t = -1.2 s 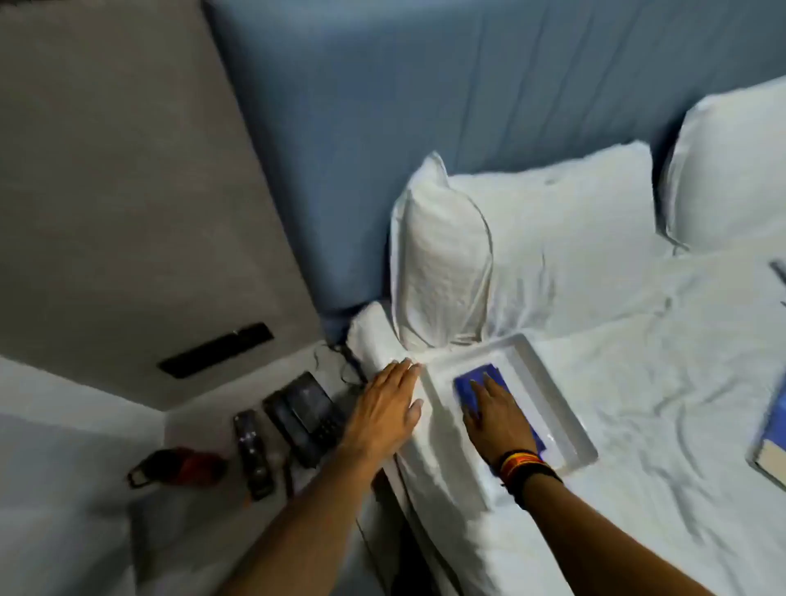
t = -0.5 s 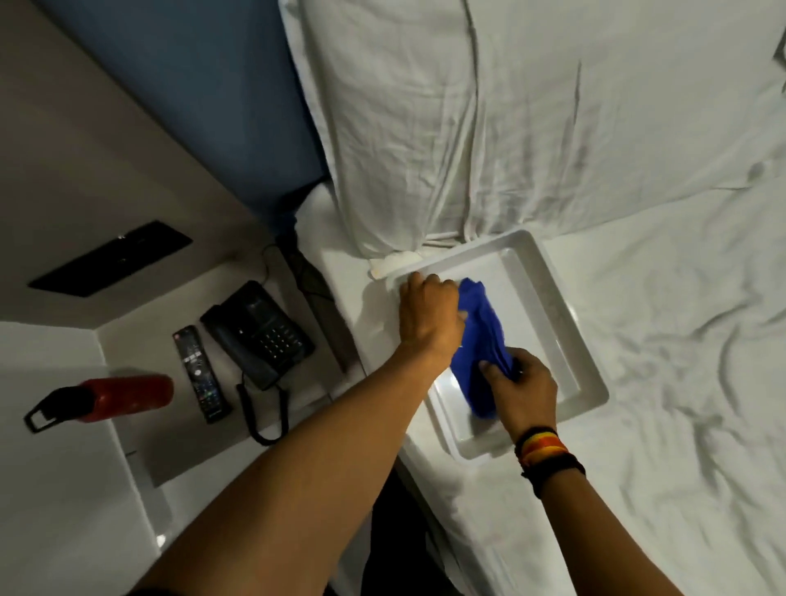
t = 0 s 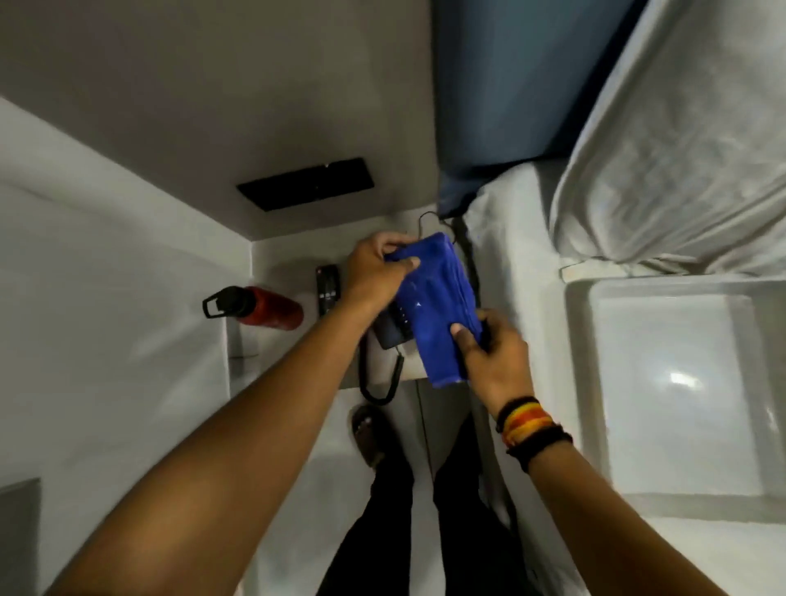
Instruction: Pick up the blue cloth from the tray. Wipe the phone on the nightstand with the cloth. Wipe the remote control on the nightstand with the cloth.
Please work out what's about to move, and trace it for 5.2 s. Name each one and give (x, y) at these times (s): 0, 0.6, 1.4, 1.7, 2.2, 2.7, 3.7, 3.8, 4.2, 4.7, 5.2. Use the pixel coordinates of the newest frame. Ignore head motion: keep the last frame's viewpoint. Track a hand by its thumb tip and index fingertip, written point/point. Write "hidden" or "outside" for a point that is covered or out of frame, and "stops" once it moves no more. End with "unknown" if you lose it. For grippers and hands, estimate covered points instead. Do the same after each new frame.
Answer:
blue cloth: (438, 307) (366, 290) (425, 337) (379, 250) (398, 288) (411, 304) (348, 288) (347, 292) (339, 362) (331, 292) (342, 367)
left hand: (413, 268)/(408, 248) (388, 351)/(367, 320) (407, 346)/(357, 298) (408, 326)/(373, 274) (409, 341)/(369, 276) (410, 347)/(371, 278) (344, 359)/(317, 327) (346, 360)/(320, 328) (342, 366)/(326, 337) (346, 366)/(322, 336) (341, 360)/(321, 335)
right hand: (457, 327)/(461, 323) (358, 288)/(370, 253) (436, 349)/(421, 311) (379, 260)/(379, 233) (422, 315)/(408, 287) (437, 343)/(409, 313) (332, 305)/(317, 277) (337, 309)/(320, 281) (335, 344)/(329, 333) (346, 316)/(325, 286) (343, 344)/(336, 335)

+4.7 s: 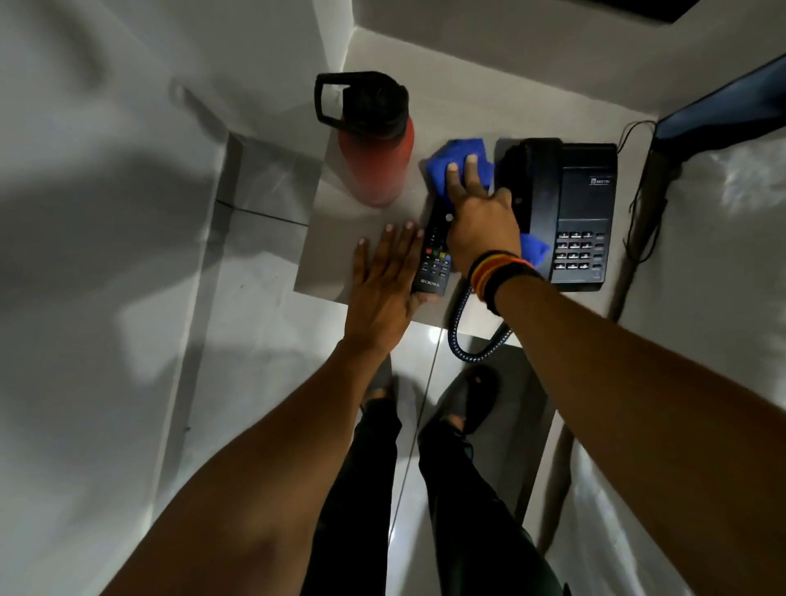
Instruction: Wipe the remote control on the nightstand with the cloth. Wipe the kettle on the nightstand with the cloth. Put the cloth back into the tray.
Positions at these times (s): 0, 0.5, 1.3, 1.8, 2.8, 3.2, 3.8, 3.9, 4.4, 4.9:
blue cloth: (464, 178) (456, 300) (460, 302) (488, 324) (523, 260) (450, 190) (494, 128) (474, 309) (525, 482) (569, 413)
red bottle with black lid: (376, 141) (376, 141) (376, 141) (375, 146) (419, 141) (430, 83) (423, 97) (391, 77) (357, 157) (366, 184)
left hand: (430, 292)/(412, 236) (427, 282)/(412, 234) (435, 280)/(424, 228) (433, 140)/(349, 100) outside/(438, 15) outside outside outside (407, 119)/(377, 96) (420, 244)/(372, 230)
right hand: (471, 225)/(455, 164) (479, 270)/(460, 249) (470, 326)/(460, 273) (522, 307)/(509, 261) (631, 295)/(532, 210) (445, 285)/(382, 212) (533, 233)/(515, 105) (518, 313)/(476, 238) (560, 476)/(534, 447) (600, 402)/(593, 391)

